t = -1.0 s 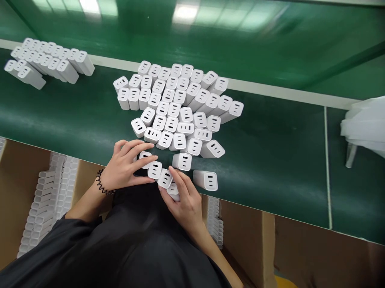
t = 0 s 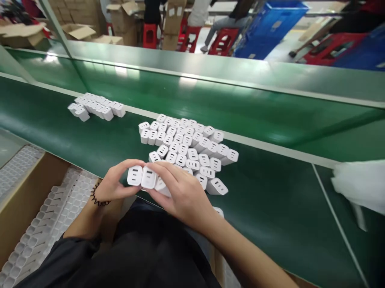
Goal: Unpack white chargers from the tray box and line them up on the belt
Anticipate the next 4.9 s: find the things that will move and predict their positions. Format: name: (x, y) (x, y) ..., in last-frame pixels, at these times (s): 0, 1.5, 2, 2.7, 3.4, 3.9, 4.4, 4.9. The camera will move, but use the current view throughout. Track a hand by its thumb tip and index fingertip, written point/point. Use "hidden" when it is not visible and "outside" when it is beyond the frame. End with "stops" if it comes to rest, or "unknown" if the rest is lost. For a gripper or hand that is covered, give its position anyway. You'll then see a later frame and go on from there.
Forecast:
white charger: (135, 175) (109, 141) (94, 122) (91, 116) stops
pair of white chargers: (154, 180) (118, 142) (101, 123) (104, 116) stops
white charger: (145, 182) (145, 182) (145, 182) (145, 182) (145, 182) (145, 182) (155, 188) (155, 189)
white charger: (157, 187) (157, 187) (157, 187) (157, 187) (157, 187) (157, 187) (166, 190) (166, 190)
white charger: (191, 194) (191, 194) (191, 194) (191, 194) (187, 193) (179, 202) (174, 197) (176, 198)
white charger: (218, 212) (218, 212) (218, 212) (218, 212) (203, 208) (193, 208) (186, 203) (187, 204)
left hand: (140, 183)/(143, 163) (121, 148)/(111, 131) (103, 125)/(103, 119) (100, 121)/(92, 102) (184, 206)/(200, 198) (158, 199)/(162, 169) (162, 202)/(168, 178) (157, 200)/(166, 176)
right hand: (149, 183)/(146, 165) (124, 147)/(107, 128) (175, 160)/(166, 133) (223, 225)/(235, 207) (201, 216)/(208, 197) (187, 212)/(193, 190) (172, 201)/(176, 185) (171, 205)/(176, 184)

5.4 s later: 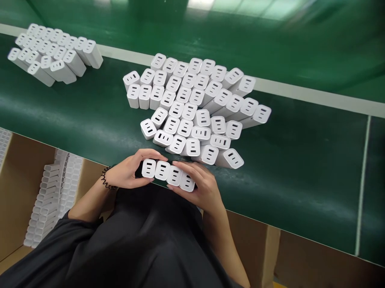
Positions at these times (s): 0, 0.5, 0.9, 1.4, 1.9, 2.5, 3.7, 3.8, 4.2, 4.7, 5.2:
white charger: (149, 168) (148, 167) (148, 168) (148, 167) (148, 167) (148, 167) (151, 199) (149, 197) (115, 211) (91, 201) (64, 199)
white charger: (162, 170) (162, 170) (162, 170) (161, 170) (161, 170) (161, 170) (154, 185) (151, 182) (111, 200) (82, 195) (56, 197)
white charger: (174, 175) (175, 174) (175, 174) (174, 175) (173, 175) (174, 175) (156, 166) (153, 164) (116, 179) (82, 183) (56, 189)
white charger: (188, 181) (187, 180) (186, 179) (186, 181) (185, 180) (186, 180) (157, 148) (155, 146) (115, 160) (78, 172) (52, 182)
left hand: (153, 180)/(162, 156) (153, 180)/(164, 156) (155, 182)/(163, 154) (155, 180)/(163, 152) (155, 180)/(163, 152) (157, 187)/(162, 153) (143, 148)/(162, 154) (140, 148)/(159, 153) (105, 196)/(87, 168) (83, 202)/(66, 187) (70, 198)/(49, 189)
right hand: (169, 182)/(173, 163) (169, 180)/(173, 162) (167, 185)/(178, 158) (171, 181)/(175, 161) (170, 182)/(174, 164) (167, 185)/(176, 161) (160, 197)/(168, 175) (157, 191)/(159, 169) (116, 195)/(99, 183) (82, 197)/(62, 191) (58, 204)/(38, 194)

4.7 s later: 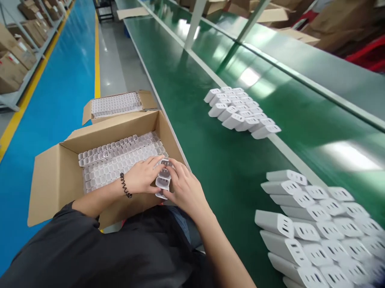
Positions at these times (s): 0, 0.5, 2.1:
white charger: (162, 193) (142, 165) hidden
white charger: (162, 183) (143, 160) hidden
white charger: (164, 174) (144, 155) hidden
white charger: (166, 163) (144, 147) hidden
left hand: (161, 189)/(165, 168) (146, 170)/(144, 152) (125, 147)/(119, 143)
right hand: (164, 185)/(164, 168) (148, 169)/(146, 150) (167, 190)/(163, 185)

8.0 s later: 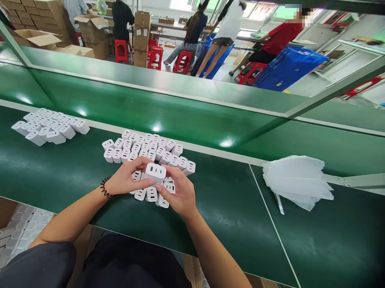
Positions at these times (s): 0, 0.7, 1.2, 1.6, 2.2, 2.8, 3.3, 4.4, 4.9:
white charger: (155, 172) (154, 178) (151, 170) (189, 198) (173, 205) (173, 204) (173, 208) (174, 211) (175, 212)
left hand: (154, 183)/(153, 168) (155, 184)/(154, 170) (152, 179)/(154, 166) (111, 177)/(111, 161) (151, 204)/(152, 190) (149, 206)/(153, 202) (141, 200)/(146, 186) (126, 196)/(134, 194) (125, 196)/(128, 180)
right hand: (157, 183)/(161, 167) (159, 180)/(158, 169) (163, 181)/(161, 166) (187, 208)/(193, 196) (168, 211)/(169, 199) (167, 210)/(168, 200) (164, 212)/(163, 204) (162, 211)/(161, 198) (162, 212)/(161, 198)

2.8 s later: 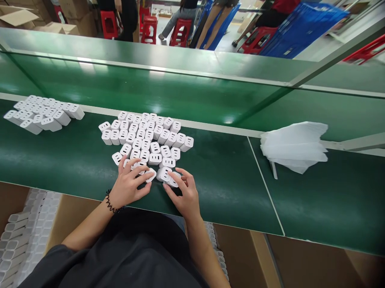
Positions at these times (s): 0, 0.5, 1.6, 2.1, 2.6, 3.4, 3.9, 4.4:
white charger: (117, 158) (117, 158) (117, 158) (116, 157) (117, 161) (115, 170) (121, 172) hidden
left hand: (150, 180)/(154, 176) (142, 175)/(145, 162) (128, 174)/(135, 171) (127, 173)/(128, 159) (117, 168)/(118, 152) (124, 181)/(121, 154) (134, 181)/(133, 158) (142, 179)/(142, 163)
right hand: (167, 182)/(168, 173) (164, 184)/(163, 177) (163, 184)/(161, 172) (163, 184)/(160, 172) (163, 184)/(161, 171) (163, 183)/(161, 170) (167, 187)/(166, 170) (163, 183)/(166, 167)

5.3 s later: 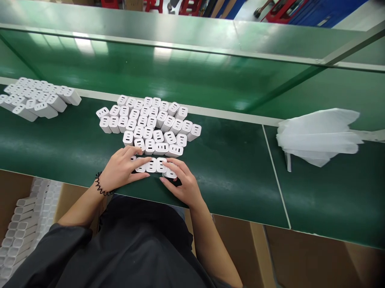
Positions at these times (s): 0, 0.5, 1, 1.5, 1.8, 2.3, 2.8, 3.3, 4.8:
white charger: (171, 172) (171, 172) (170, 173) (170, 174) (170, 174) (170, 177) (170, 176) (178, 174) (204, 164)
white charger: (161, 165) (162, 165) (161, 165) (161, 166) (161, 167) (161, 170) stops
left hand: (148, 173)/(150, 158) (137, 178)/(139, 151) (133, 173)/(132, 148) (133, 174)/(130, 146) (133, 174)/(133, 157) (132, 176)/(134, 160) (133, 175)/(135, 159) (133, 175)/(135, 158) (146, 185)/(148, 161)
right hand: (164, 176)/(162, 164) (163, 176)/(162, 160) (163, 177)/(161, 162) (163, 177)/(161, 163) (163, 177)/(161, 164) (163, 178)/(160, 167) (163, 179)/(160, 166) (173, 175)/(178, 161) (161, 180)/(161, 162)

